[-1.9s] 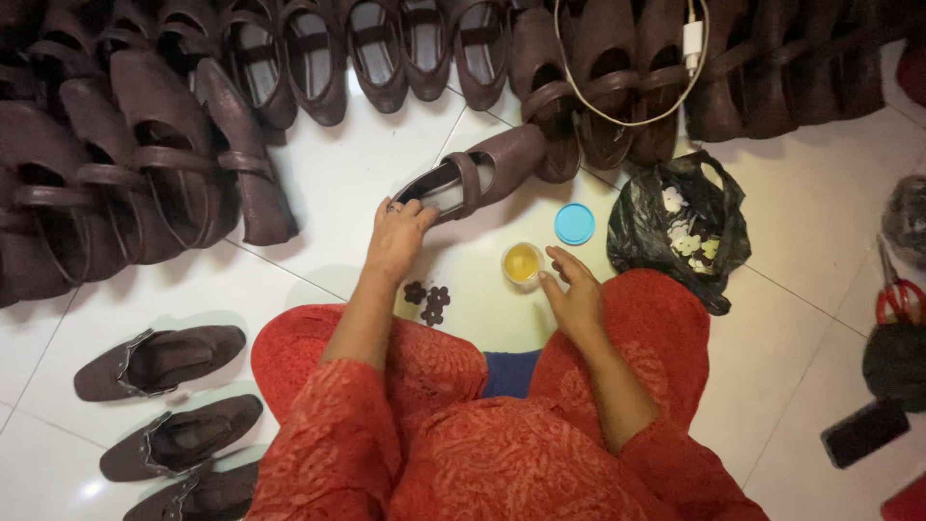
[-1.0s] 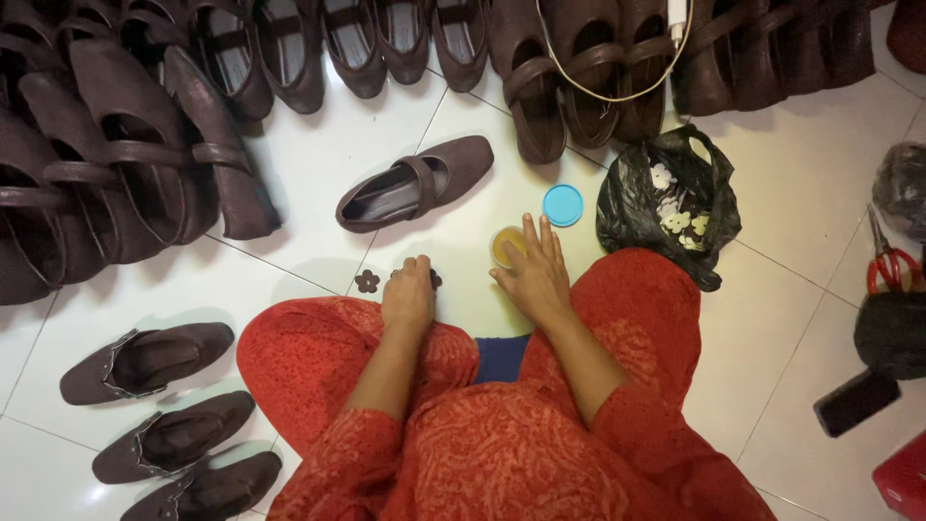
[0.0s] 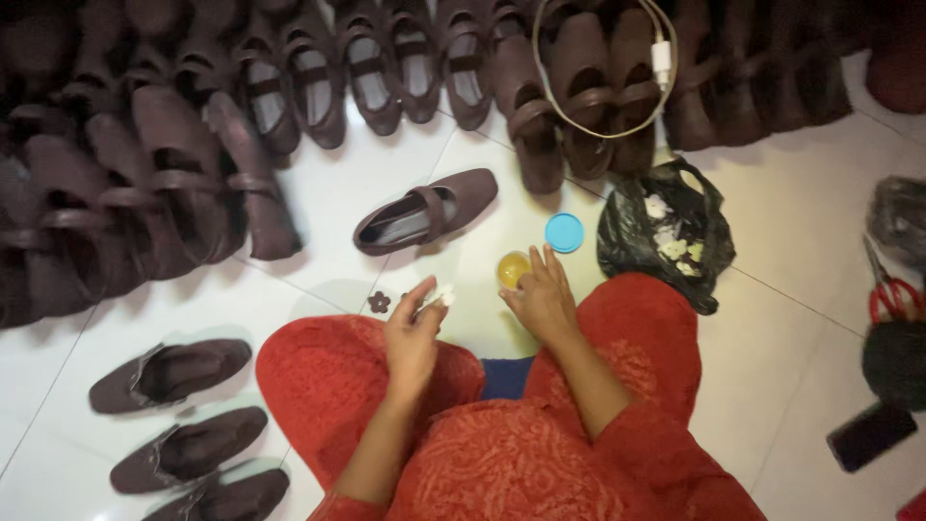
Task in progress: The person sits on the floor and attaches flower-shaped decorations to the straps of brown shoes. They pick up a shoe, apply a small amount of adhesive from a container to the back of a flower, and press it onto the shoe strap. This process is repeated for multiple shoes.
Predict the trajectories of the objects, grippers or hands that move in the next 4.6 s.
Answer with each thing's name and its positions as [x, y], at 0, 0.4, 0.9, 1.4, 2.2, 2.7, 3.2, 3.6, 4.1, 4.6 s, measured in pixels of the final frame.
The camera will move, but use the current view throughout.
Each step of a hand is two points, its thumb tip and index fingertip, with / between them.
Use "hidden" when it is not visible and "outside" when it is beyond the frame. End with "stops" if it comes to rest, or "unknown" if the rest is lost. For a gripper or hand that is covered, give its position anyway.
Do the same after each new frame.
brown strap shoe: [427, 211] [427, 211] [427, 211] [427, 211] [427, 211] [427, 211] [427, 211] [427, 211] [436, 207] [492, 249]
brown flower decoration with white back: [443, 297] [451, 280] [483, 298] [486, 299] [482, 308] [490, 310] [488, 335] [493, 325] [508, 267] [504, 304]
left hand: [439, 306]/[432, 281] [442, 288]/[425, 257] [475, 300]/[456, 255] [462, 303]/[439, 257] [460, 308]/[440, 262] [466, 306]/[449, 266] [475, 322]/[486, 295] [483, 313]/[498, 296] [439, 238]/[436, 231] [499, 315]/[491, 278]
right hand: [498, 292]/[517, 285] [507, 287]/[522, 288] [525, 316]/[506, 296] [508, 322]/[485, 300] [510, 317]/[483, 303] [535, 312]/[534, 278] [508, 329]/[517, 260] [515, 323]/[525, 254] [527, 270]/[545, 220] [535, 300]/[549, 215]

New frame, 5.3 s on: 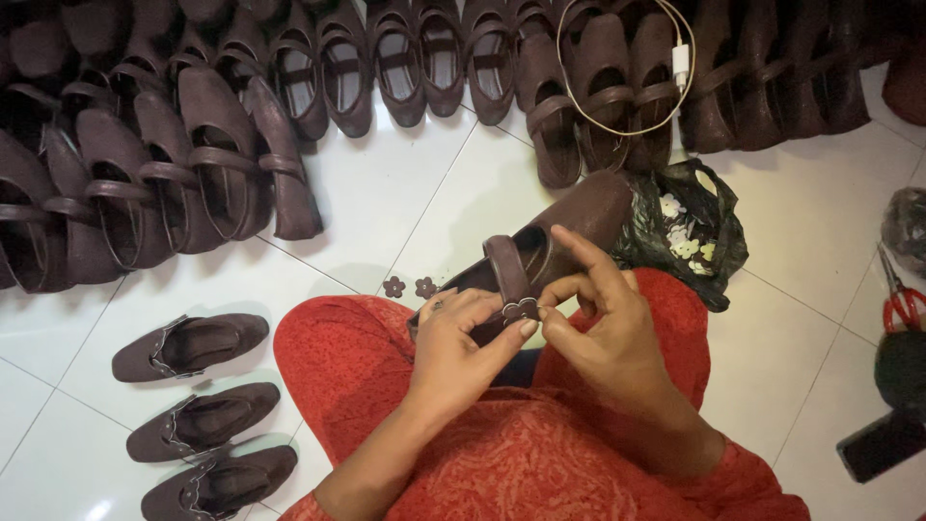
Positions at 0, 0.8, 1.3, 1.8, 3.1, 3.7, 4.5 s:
brown strap shoe: [524, 260] [518, 263] [518, 258] [517, 261] [489, 238] [487, 237] [499, 215]
brown flower decoration with white back: [521, 313] [511, 309] [509, 309] [508, 312] [469, 271] [470, 272] [514, 262]
left hand: [530, 328]/[515, 310] [519, 317]/[507, 313] [516, 319]/[507, 313] [516, 322]/[503, 314] [471, 273]/[475, 283] [470, 269]/[477, 284] [519, 263]/[520, 261]
right hand: [546, 315]/[558, 233] [537, 315]/[551, 235] [534, 314]/[547, 234] [530, 314]/[550, 235] [539, 298]/[573, 226] [531, 307]/[573, 247] [492, 318]/[573, 251]

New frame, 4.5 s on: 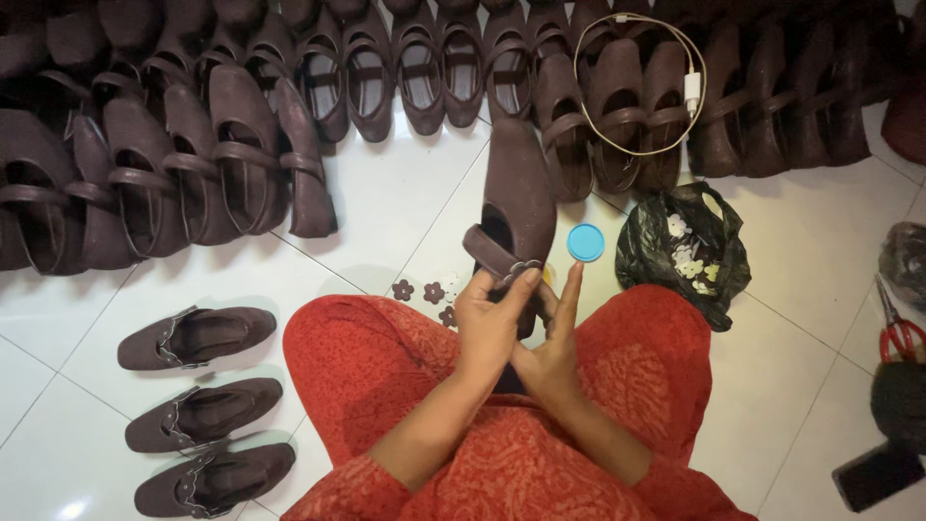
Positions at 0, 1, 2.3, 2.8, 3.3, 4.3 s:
brown strap shoe: [514, 224] [479, 268] [463, 229] stops
brown flower decoration with white back: [525, 272] [499, 233] [467, 202] stops
brown flower decoration with white back: hidden hidden hidden hidden [515, 290] [517, 318]
left hand: [531, 273]/[530, 272] [484, 305]/[462, 289] [451, 303]/[440, 284] [455, 292]/[456, 285] [508, 299]/[510, 280] [500, 315]/[494, 274]
right hand: [499, 327]/[583, 265] [569, 246]/[565, 208] [521, 308]/[536, 296] [525, 309]/[542, 308] [551, 314]/[536, 306] [541, 330]/[526, 308]

